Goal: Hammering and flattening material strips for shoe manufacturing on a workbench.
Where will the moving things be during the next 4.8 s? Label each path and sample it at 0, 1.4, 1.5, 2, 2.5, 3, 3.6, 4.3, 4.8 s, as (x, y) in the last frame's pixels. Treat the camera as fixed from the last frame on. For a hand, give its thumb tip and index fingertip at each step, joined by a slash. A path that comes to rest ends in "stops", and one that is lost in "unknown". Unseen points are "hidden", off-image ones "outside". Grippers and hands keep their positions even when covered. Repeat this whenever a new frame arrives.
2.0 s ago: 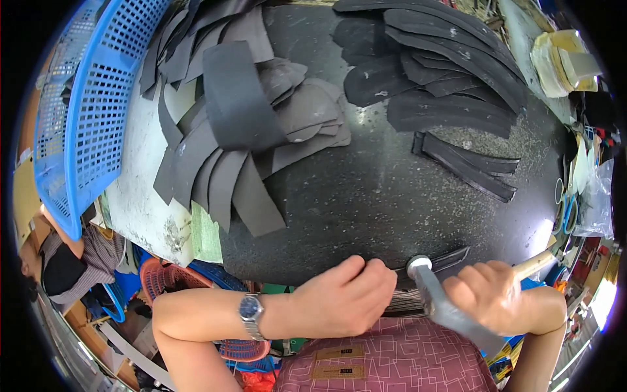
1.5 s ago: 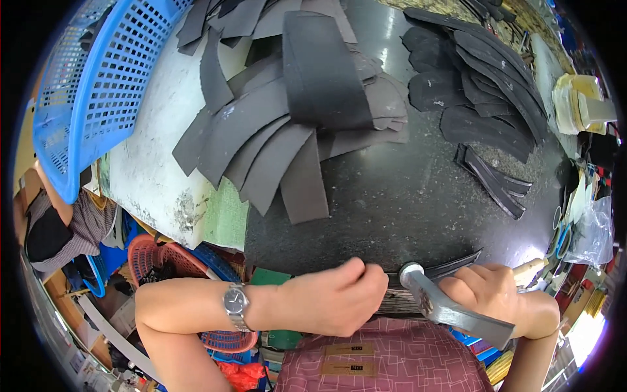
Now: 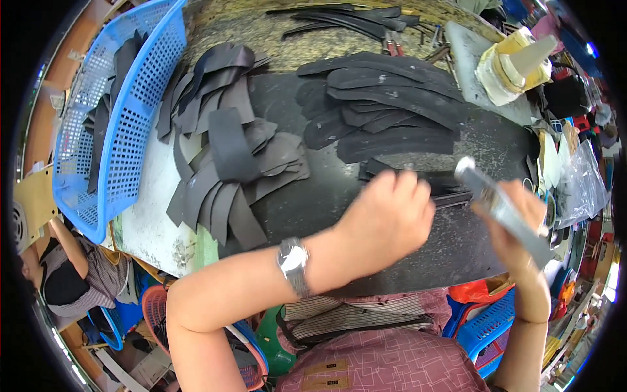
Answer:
metal hammer with wooden handle: (500, 208) (468, 306) (468, 305) (476, 291) (471, 295) (458, 291) (427, 301) (391, 307) (385, 311)
black material strip: (397, 97) (391, 271) (391, 268) (390, 261) (389, 265) (395, 271) (377, 278) (350, 282) (351, 282)
left hand: (408, 213)/(407, 205) (425, 269)/(445, 254) (422, 273)/(441, 260) (421, 280)/(436, 264) (408, 286)/(423, 263) (385, 292)/(398, 268) (349, 299)/(361, 273) (326, 297)/(328, 281) (334, 306)/(332, 289)
right hand: (478, 207)/(487, 194) (466, 301)/(469, 287) (468, 300)/(469, 287) (478, 289)/(479, 274) (472, 288)/(472, 273) (461, 287)/(462, 274) (438, 291)/(430, 277) (402, 299)/(394, 285) (397, 299)/(386, 287)

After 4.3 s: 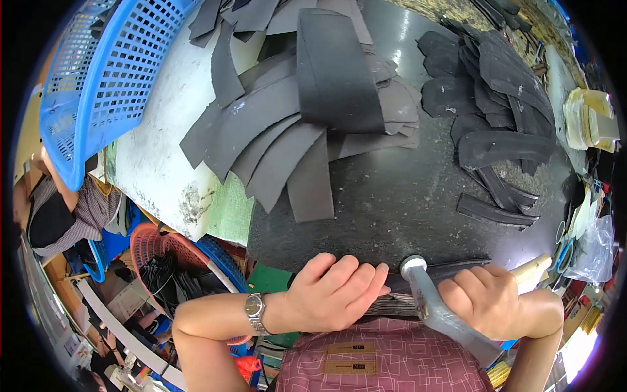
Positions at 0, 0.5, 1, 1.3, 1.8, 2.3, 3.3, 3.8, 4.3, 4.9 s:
metal hammer with wooden handle: (440, 315) (434, 319) (442, 309) (443, 317) (442, 312) (432, 320) (440, 344) (494, 313) (490, 313) (499, 317)
black material strip: (404, 278) (405, 279) (390, 284) (395, 287) (391, 284) (389, 287) (477, 282) (432, 263) (430, 265) (426, 273)
left hand: (369, 288)/(380, 272) (376, 300)/(380, 281) (371, 294)/(378, 279) (375, 295)/(378, 276) (366, 296)/(378, 283) (363, 302)/(375, 280) (478, 292)/(493, 255) (448, 287)/(470, 274) (443, 297)/(456, 276) (448, 289)/(460, 275)
right hand: (450, 307)/(452, 293) (447, 307)/(446, 295) (446, 301)/(446, 284) (445, 304)/(446, 292) (444, 304)/(445, 290) (442, 309)/(440, 298) (446, 334)/(446, 325) (492, 312)/(498, 298) (489, 307)/(497, 292) (490, 316)/(502, 299)

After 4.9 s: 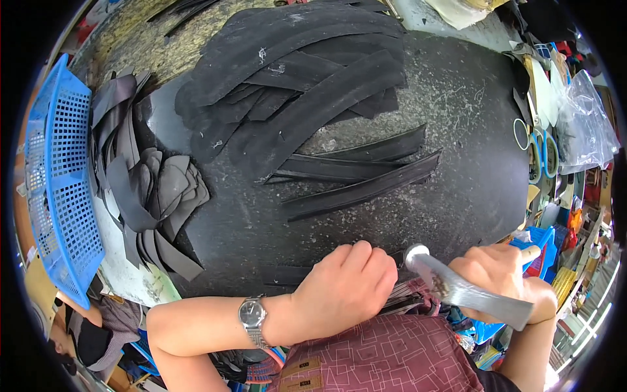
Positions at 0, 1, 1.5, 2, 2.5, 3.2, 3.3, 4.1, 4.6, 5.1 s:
metal hammer with wooden handle: (460, 291) (441, 295) (434, 300) (414, 303) (381, 317) (331, 326) (328, 327) (336, 284) outside (470, 220)
black material strip: (333, 276) (334, 279) (331, 276) (336, 280) (325, 289) (297, 293) (295, 293) (331, 282) (369, 165) (369, 165)
black material strip: hidden hidden hidden hidden hidden hidden hidden hidden (328, 89) (313, 282)
left hand: (374, 282)/(380, 263) (375, 276)/(388, 257) (357, 292)/(376, 267) (327, 306)/(332, 281) (294, 308)/(302, 288) (264, 310)/(270, 293) (264, 311)/(270, 294) (306, 273)/(301, 266) (367, 92)/(353, 76) (364, 274)/(364, 262)
right hand: (449, 292)/(452, 270) (443, 284)/(448, 268) (436, 288)/(439, 273) (421, 302)/(411, 288) (387, 311)/(372, 294) (342, 316)/(321, 303) (337, 318)/(316, 303) (317, 328)/(309, 289) outside (446, 245)/(452, 239)

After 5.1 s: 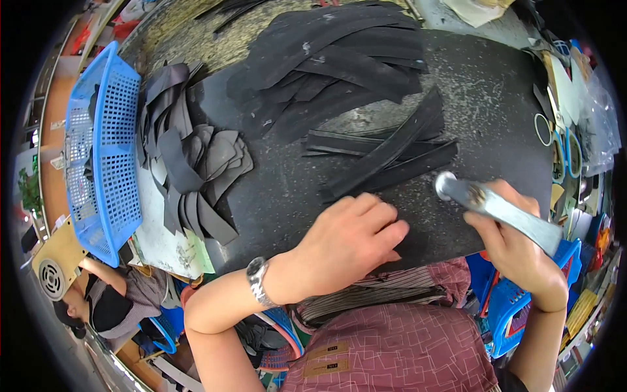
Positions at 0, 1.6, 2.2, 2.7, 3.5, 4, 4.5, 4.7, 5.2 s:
metal hammer with wooden handle: (492, 205) (462, 295) (472, 280) (463, 282) (410, 290) (374, 289) (343, 289) (347, 289) (339, 293)
black material strip: (343, 250) (361, 256) (365, 252) (359, 254) (355, 258) (328, 265) (315, 269) (313, 269) (318, 262)
left hand: (391, 249)/(392, 235) (400, 260)/(426, 241) (401, 267)/(419, 243) (376, 272)/(394, 246) (329, 279)/(340, 252) (306, 275)/(314, 256) (305, 275)/(303, 264) (304, 272)/(296, 258) (309, 280)/(306, 265)
right hand: (469, 227)/(474, 222) (458, 290)/(464, 276) (469, 280)/(471, 255) (463, 278)/(461, 257) (419, 284)/(409, 263) (385, 282)/(370, 263) (356, 282)/(338, 261) (357, 283)/(338, 261) (355, 279)/(329, 260)

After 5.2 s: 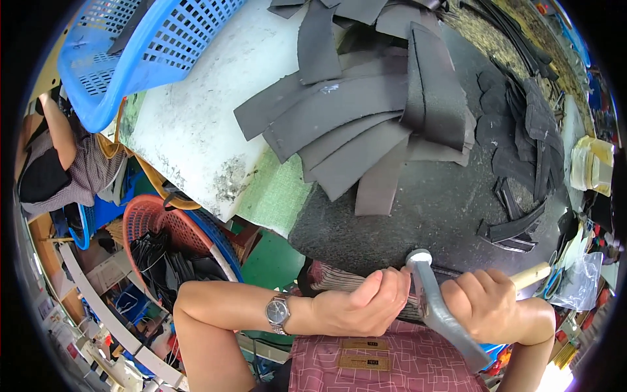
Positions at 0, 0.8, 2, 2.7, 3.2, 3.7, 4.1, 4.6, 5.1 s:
metal hammer with wooden handle: (441, 315) (457, 314) (478, 292) (488, 325) (499, 311) (505, 315) (497, 317) (494, 315) (483, 322)
black material strip: (416, 277) (417, 285) (414, 276) (429, 269) (422, 276) (434, 280) (431, 272) (428, 276) (429, 287)
left hand: (390, 289)/(397, 274) (391, 293)/(399, 274) (402, 283)/(412, 267) (467, 282)/(489, 269) (458, 291)/(474, 277) (467, 291)/(484, 283) (465, 289)/(479, 281) (458, 293)/(473, 282) (428, 298)/(451, 280)
right hand: (456, 305)/(453, 285) (455, 305)/(456, 287) (469, 294)/(476, 278) (480, 326)/(490, 311) (497, 309)/(508, 296) (494, 316)/(506, 304) (496, 315)/(505, 301) (489, 315)/(499, 301) (482, 318)/(490, 302)

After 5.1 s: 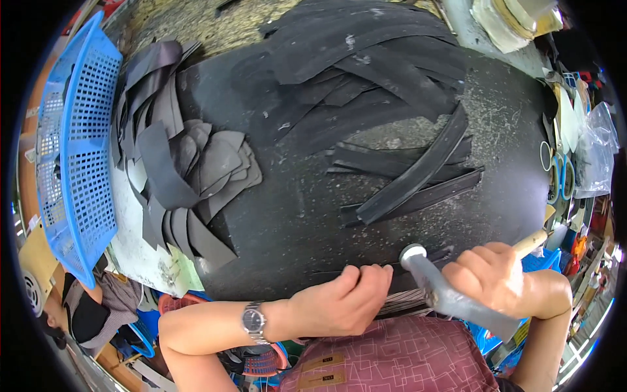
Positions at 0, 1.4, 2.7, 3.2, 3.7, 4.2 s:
metal hammer with wooden handle: (449, 298) (365, 327) (535, 117) (467, 300) (478, 289) (467, 292)
black material strip: (377, 276) (369, 272) (416, 199) stops
black material strip: (364, 37) (364, 37) outside (357, 271) stops
left hand: (363, 295)/(379, 269) (318, 318)/(320, 292) (387, 15)/outside (410, 268)/(435, 238) (406, 277)/(422, 258) (386, 288)/(400, 262)
right hand: (451, 291)/(447, 273) (377, 312)/(368, 303) (502, 124)/(504, 113) (465, 294)/(469, 282) (481, 286)/(482, 269) (469, 285)/(471, 270)

